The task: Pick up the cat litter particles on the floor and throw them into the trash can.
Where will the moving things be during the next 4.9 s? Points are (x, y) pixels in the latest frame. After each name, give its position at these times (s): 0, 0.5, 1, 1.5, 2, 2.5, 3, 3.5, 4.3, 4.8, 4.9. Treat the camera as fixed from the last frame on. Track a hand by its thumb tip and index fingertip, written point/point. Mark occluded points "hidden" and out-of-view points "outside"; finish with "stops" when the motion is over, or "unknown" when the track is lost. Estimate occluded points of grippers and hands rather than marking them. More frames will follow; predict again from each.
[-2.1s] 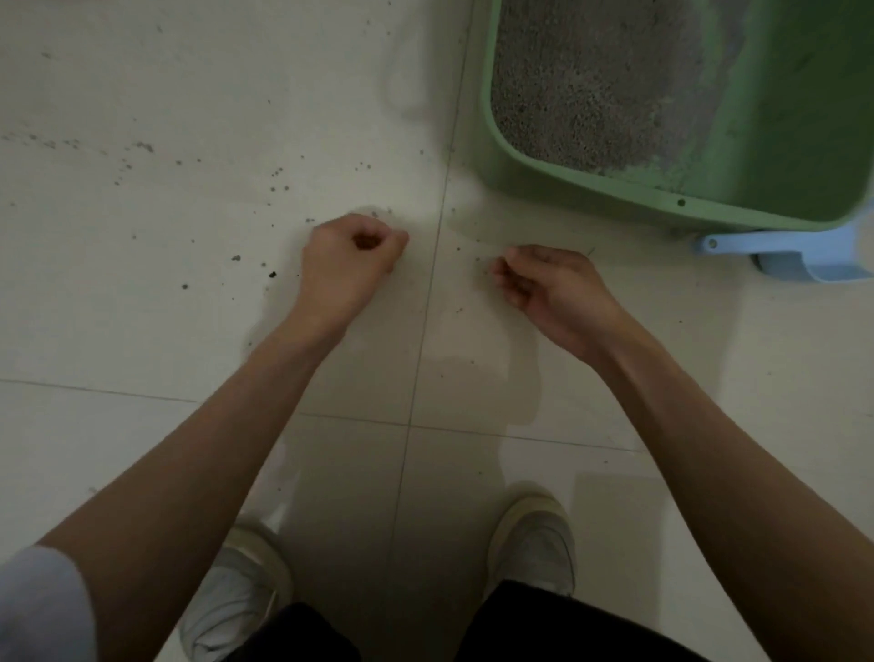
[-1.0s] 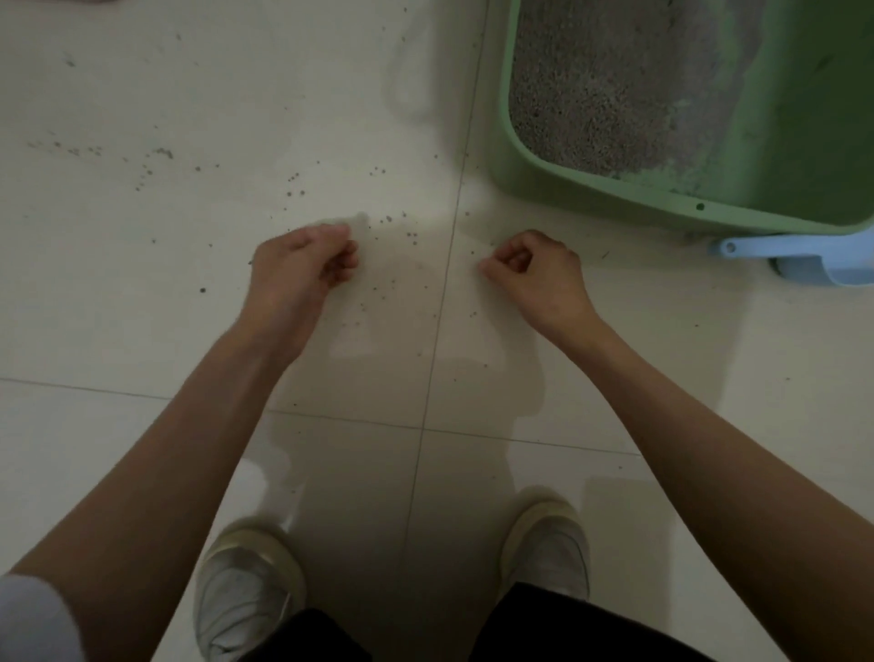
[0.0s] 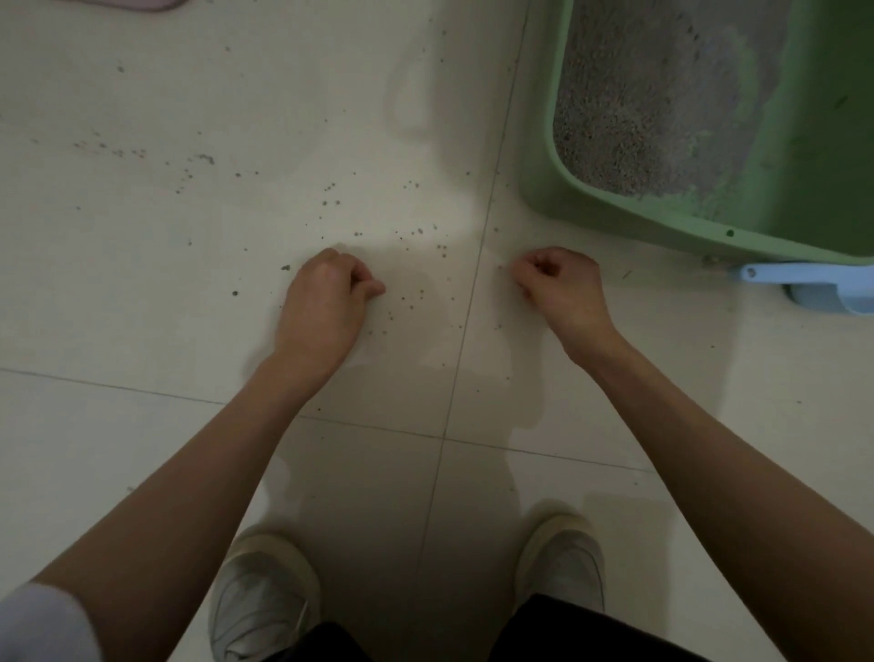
grey cat litter particles: (419, 238) (419, 238) (419, 238) (434, 232) (415, 226) (428, 236) (444, 218) (457, 218) (448, 187) (343, 212) (340, 209)
left hand: (379, 277)/(368, 282) (394, 251)/(400, 244) (428, 229)/(419, 223) (421, 221)/(414, 227) (383, 208)/(393, 199) (419, 228)/(413, 228) (393, 206)/(406, 207) (446, 220)/(434, 221) (427, 184)/(427, 198) (282, 201)/(294, 203) (315, 193)/(308, 195)
right hand: (513, 264)/(511, 273) (493, 266)/(497, 266) (471, 250)/(458, 251) (440, 241)/(441, 243) (465, 234)/(464, 221) (433, 237)/(431, 239) (471, 236)/(465, 233) (467, 217)/(462, 231) (471, 195)/(461, 201) (477, 165)/(478, 170) (473, 165)/(471, 173)

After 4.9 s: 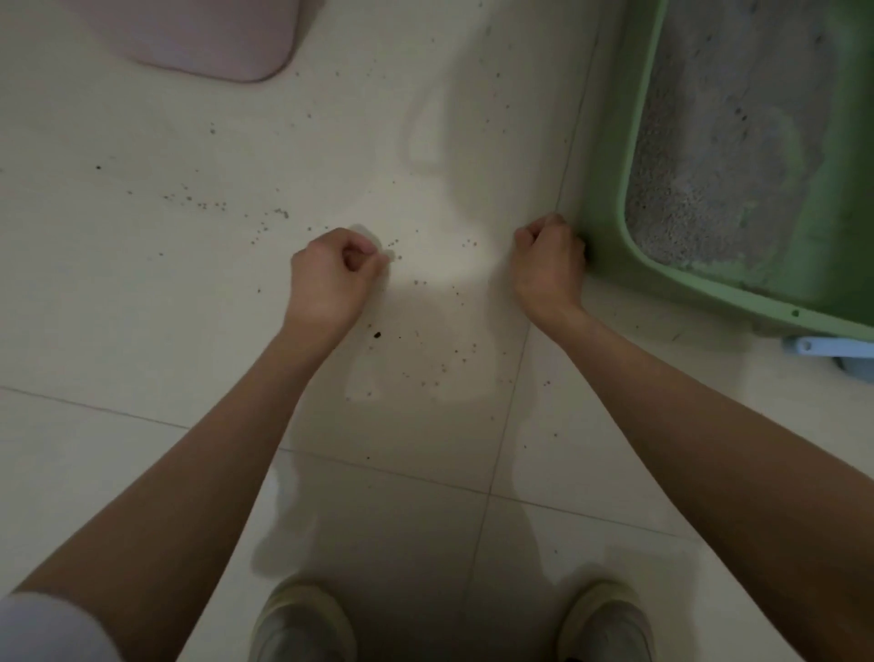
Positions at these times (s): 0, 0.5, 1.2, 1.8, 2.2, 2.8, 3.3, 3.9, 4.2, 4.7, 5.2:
grey cat litter particles: (417, 273) (481, 271) (412, 276) (431, 277) (422, 280) (428, 277) (419, 270) (442, 239) (475, 135) (490, 175) (424, 199)
left hand: (382, 249)/(374, 250) (409, 233)/(403, 245) (395, 256)/(386, 249) (312, 259)/(325, 263) (350, 310)/(338, 306) (332, 278)/(329, 287) (293, 210)/(282, 202) (287, 203)/(280, 210) (194, 125)/(194, 133) (235, 213)/(259, 194) (237, 124)/(288, 134)
right hand: (530, 227)/(525, 233) (477, 259)/(471, 256) (415, 272)/(415, 275) (432, 269)/(430, 275) (427, 271)/(426, 274) (431, 268)/(433, 275) (380, 235)/(383, 244) (389, 200)/(376, 209) (379, 39)/(399, 59) (472, 127)/(459, 143) (413, 134)/(389, 152)

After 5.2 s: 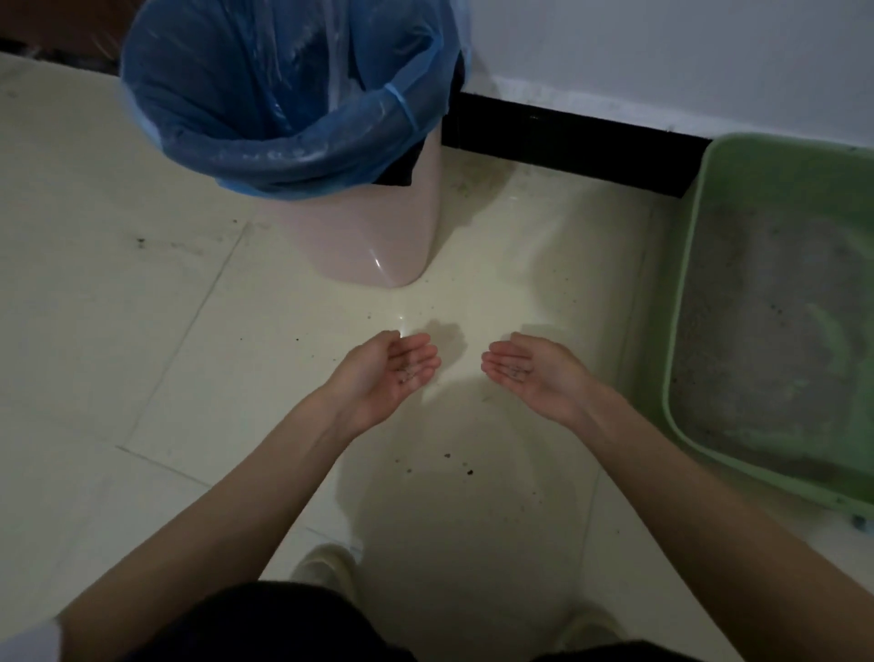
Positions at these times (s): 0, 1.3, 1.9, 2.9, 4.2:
grey cat litter particles: (511, 370) hidden (460, 397) (410, 384) (433, 396)
left hand: (402, 337)/(432, 344) (495, 295)/(502, 279) (521, 279)/(536, 256) (389, 353)/(401, 322) (412, 390)/(416, 362)
right hand: (508, 337)/(492, 351) (578, 257)/(561, 268) (551, 356)/(547, 348) (454, 291)/(467, 271) (474, 381)/(483, 347)

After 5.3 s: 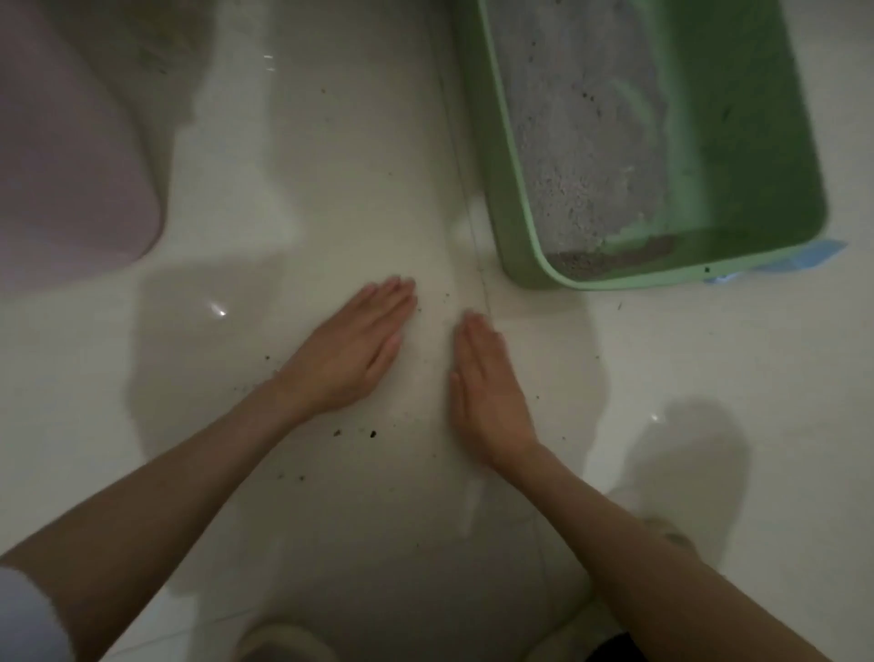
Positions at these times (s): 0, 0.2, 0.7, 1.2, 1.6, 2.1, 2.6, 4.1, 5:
grey cat litter particles: (382, 375) (398, 397) (372, 365) (405, 375) (409, 385) (388, 387) stops
left hand: (404, 330)/(408, 296) (423, 313)/(423, 265) (493, 368)/(497, 343) (478, 327)/(474, 281) (475, 318)/(470, 281) (487, 350)/(481, 297) (480, 344)/(482, 302) (235, 446)/(232, 389) (240, 478)/(237, 436)
right hand: (455, 366)/(462, 329) (501, 363)/(502, 329) (519, 360)/(516, 333) (715, 312)/(747, 296) (555, 355)/(564, 326) (760, 350)/(798, 341) (649, 347)/(669, 322) (381, 468)/(379, 432) (392, 530)/(390, 522)

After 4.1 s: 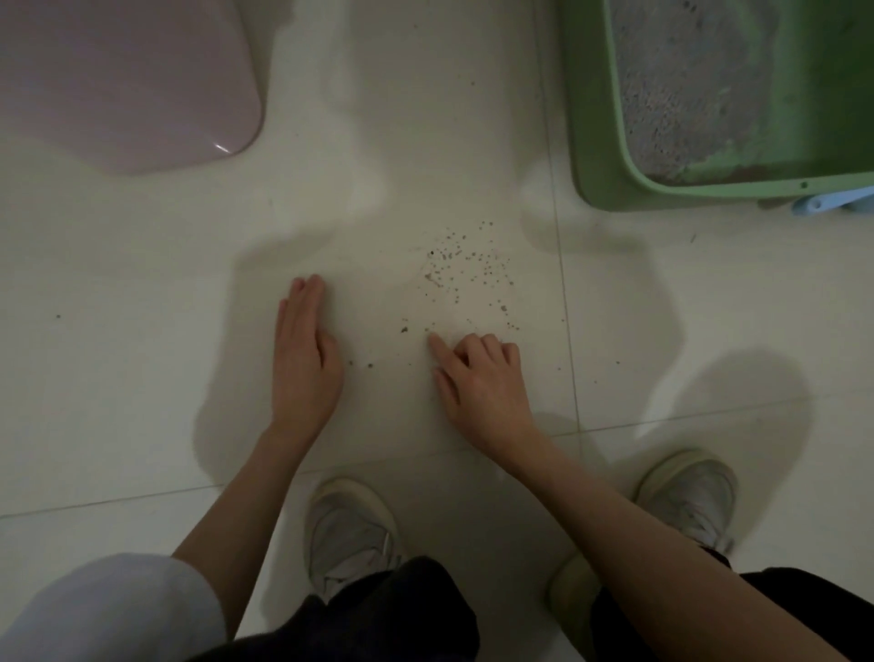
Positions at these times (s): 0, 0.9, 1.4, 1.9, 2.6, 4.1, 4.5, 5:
grey cat litter particles: (467, 269) (467, 269) (467, 269) (467, 269) (467, 269) (480, 258) stops
left hand: (316, 328)/(314, 279) (317, 358)/(315, 324) (391, 341)/(384, 340) (439, 324)/(434, 327) (424, 351)/(456, 370) (427, 244)/(437, 207) (442, 263)/(463, 237) (461, 284)/(440, 232)
right hand: (440, 365)/(439, 337) (448, 418)/(444, 416) (516, 328)/(520, 323) (538, 350)/(527, 356) (541, 352)/(536, 379) (521, 247)/(498, 234) (519, 246)/(490, 234) (537, 248)/(510, 238)

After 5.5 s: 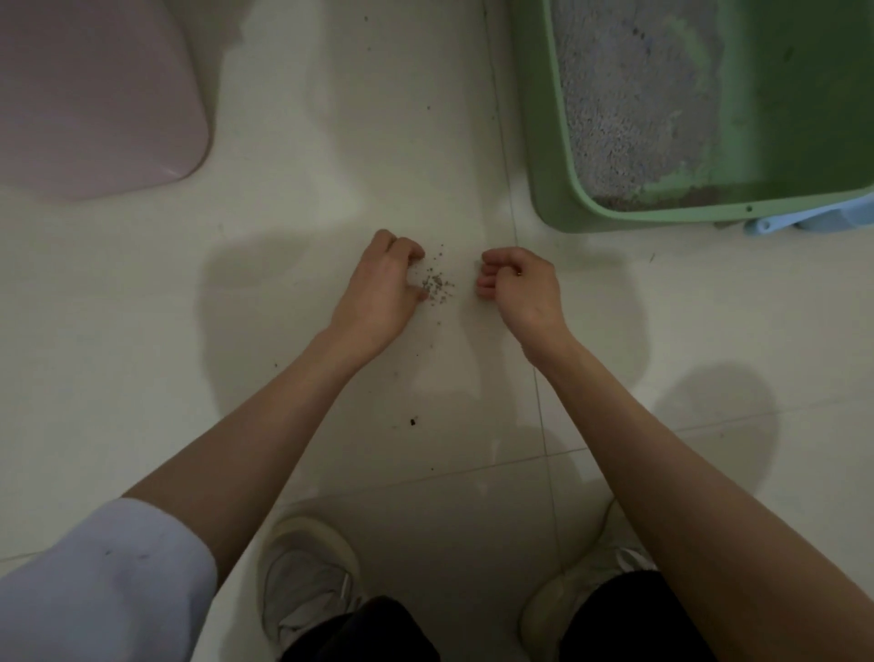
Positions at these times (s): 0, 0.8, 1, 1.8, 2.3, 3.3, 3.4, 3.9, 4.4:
grey cat litter particles: (436, 285) (448, 289) (471, 295) (429, 297) (424, 289) (433, 288) (434, 290) (438, 296) (452, 285)
left hand: (423, 293)/(415, 252) (436, 282)/(439, 289) (467, 289)/(473, 287) (421, 308)/(387, 282) (348, 273)/(336, 288) (345, 299)/(346, 318) (343, 302)/(346, 317) (451, 330)/(404, 291) (444, 292)/(415, 292)
right hand: (505, 281)/(479, 264) (488, 291)/(471, 288) (482, 285)/(446, 286) (447, 278)/(472, 288) (440, 320)/(443, 317) (460, 346)/(460, 329) (443, 298)/(458, 312) (531, 264)/(549, 295) (523, 293)/(530, 316)

